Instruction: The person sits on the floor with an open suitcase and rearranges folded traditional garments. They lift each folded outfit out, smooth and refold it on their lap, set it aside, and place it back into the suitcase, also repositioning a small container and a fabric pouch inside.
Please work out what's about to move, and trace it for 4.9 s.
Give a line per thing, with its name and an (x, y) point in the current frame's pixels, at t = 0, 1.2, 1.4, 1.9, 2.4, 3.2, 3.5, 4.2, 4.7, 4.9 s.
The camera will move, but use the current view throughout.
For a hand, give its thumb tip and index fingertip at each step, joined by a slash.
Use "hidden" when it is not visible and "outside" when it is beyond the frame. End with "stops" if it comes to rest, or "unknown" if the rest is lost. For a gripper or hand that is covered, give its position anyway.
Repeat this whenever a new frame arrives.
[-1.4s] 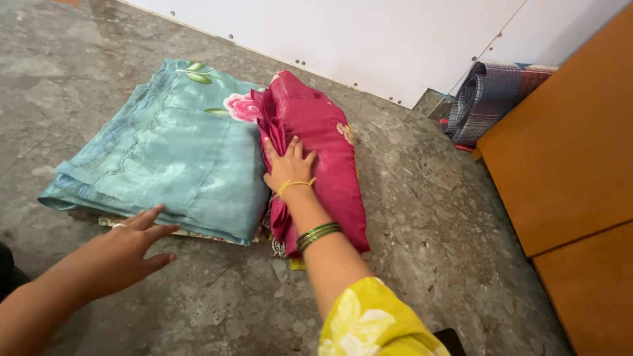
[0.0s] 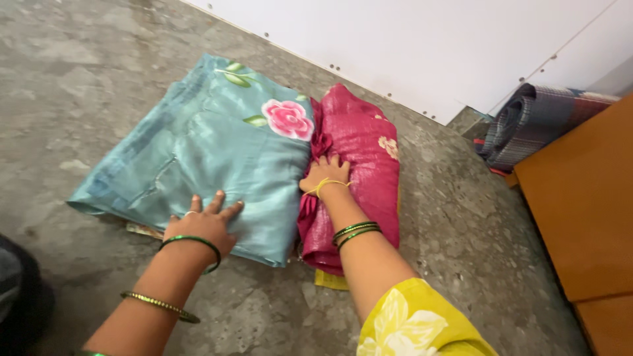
left hand: (234, 239)/(240, 203) outside outside unknown
right hand: (307, 180)/(316, 161) outside outside outside unknown

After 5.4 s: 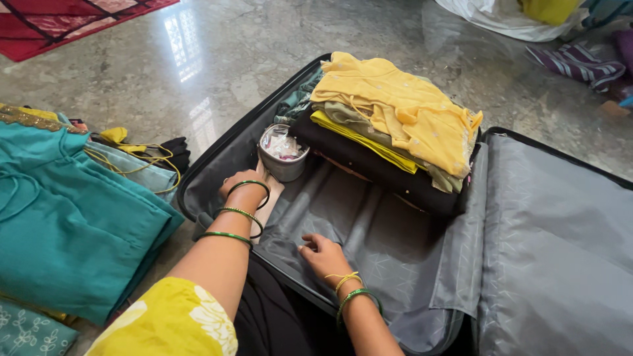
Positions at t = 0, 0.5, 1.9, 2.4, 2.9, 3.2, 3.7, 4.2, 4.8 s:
beige zippered fabric pouch: (261, 200) (268, 204) (336, 213) (337, 205) (322, 212) (322, 215) (326, 206) (326, 190) (204, 110)
left hand: (264, 186)/(253, 181) (264, 174)/(254, 176) (289, 129)/(291, 147) (308, 134)/(322, 160) (303, 152)/(306, 144) (286, 137)/(289, 126) (307, 163)/(305, 143) (308, 149)/(309, 159) (189, 123)/(196, 125)
right hand: (301, 248)/(305, 237) (304, 241)/(311, 227) (348, 221)/(332, 223) (354, 216)/(342, 195) (340, 222)/(338, 208) (341, 224)/(343, 212) (350, 218)/(349, 206) (364, 209)/(345, 205) (360, 215)/(345, 211)

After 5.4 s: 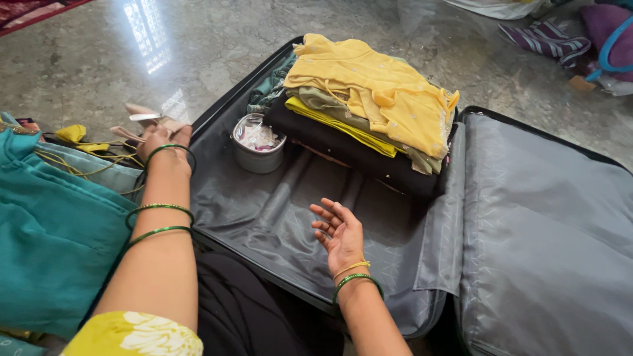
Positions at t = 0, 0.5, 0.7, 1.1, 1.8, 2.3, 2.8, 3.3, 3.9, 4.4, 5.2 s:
beige zippered fabric pouch: (158, 121) (147, 142) (146, 150) stops
small gray container with clear lid: (258, 142) (258, 142) (258, 142) (258, 142) (257, 142) (261, 144) (262, 152) (254, 164) (255, 166) (255, 164) (122, 101)
left hand: (160, 122)/(155, 115) (120, 119)/(128, 127) (139, 113)/(137, 114) (254, 156)/(244, 139) (259, 177)/(254, 143) (258, 161)/(256, 153) (266, 169)/(262, 159) (286, 177)/(263, 140) (279, 187)/(248, 134) (280, 170)/(244, 119) (158, 100)/(76, 64)

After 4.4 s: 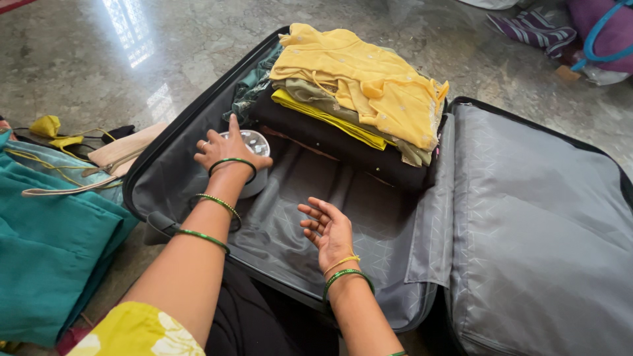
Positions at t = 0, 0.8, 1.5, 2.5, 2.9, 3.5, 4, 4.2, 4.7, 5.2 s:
small gray container with clear lid: (242, 159) (98, 95) (147, 129) (138, 135) (115, 133) stops
left hand: (269, 165)/(231, 113) (138, 95)/(47, 57) (174, 138)/(151, 111) (166, 148)/(140, 119) (154, 139)/(146, 116) (258, 118)/(256, 107) (288, 184)/(284, 165) (288, 175)/(279, 161) (253, 137)/(252, 142) (258, 121)/(264, 119)
right hand: (324, 203)/(311, 200) (324, 205)/(312, 203) (325, 205)/(311, 203) (328, 205)/(315, 204) (329, 206)/(315, 204) (320, 205)/(305, 204) (337, 204)/(327, 205) (367, 191)/(361, 192) (393, 197)/(383, 195) (387, 179)/(377, 176)

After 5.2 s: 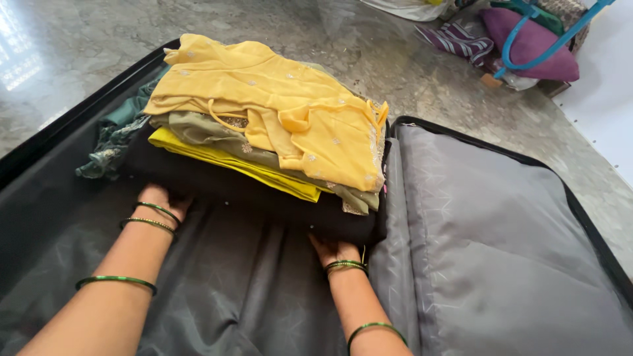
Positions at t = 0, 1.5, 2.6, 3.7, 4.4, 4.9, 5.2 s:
yellow blouse with tassel ties: (272, 107) (249, 178) (242, 187) (262, 184) (226, 187) (162, 211) (142, 209)
stack of folded green, yellow and black garments: (252, 168) (224, 267) (280, 208) stops
left hand: (168, 155)/(178, 151) (110, 200)/(134, 198) (86, 173)/(71, 168) (174, 162)/(201, 161) (128, 147)/(155, 148) (4, 173)/(57, 154) (78, 169)/(88, 158)
right hand: (334, 208)/(324, 204) (322, 273)/(306, 272) (227, 213)/(270, 162) (237, 177)/(240, 163) (277, 255)/(294, 204) (290, 272)/(281, 210) (285, 240)/(279, 210)

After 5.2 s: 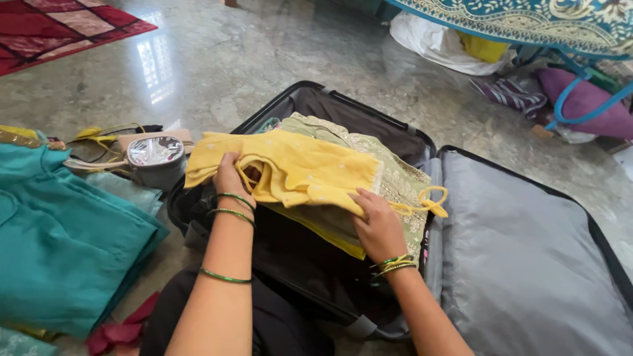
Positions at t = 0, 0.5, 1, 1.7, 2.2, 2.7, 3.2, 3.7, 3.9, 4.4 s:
yellow blouse with tassel ties: (287, 170) (172, 150) (3, 217) (45, 201) (49, 202) (46, 203) (37, 201) stops
left hand: (236, 151)/(241, 146) (80, 104)/(88, 107) outside outside outside outside (156, 256)/(150, 234) (129, 257)/(138, 230) (129, 252)/(145, 234) (187, 276)/(191, 256)
right hand: (354, 214)/(352, 193) (280, 169)/(290, 187) (121, 236)/(138, 251) (129, 309)/(136, 282) (153, 274)/(164, 252) (131, 278)/(146, 271) (134, 230)/(124, 223) (69, 304)/(36, 270) (84, 283)/(62, 255) (130, 281)/(149, 253)

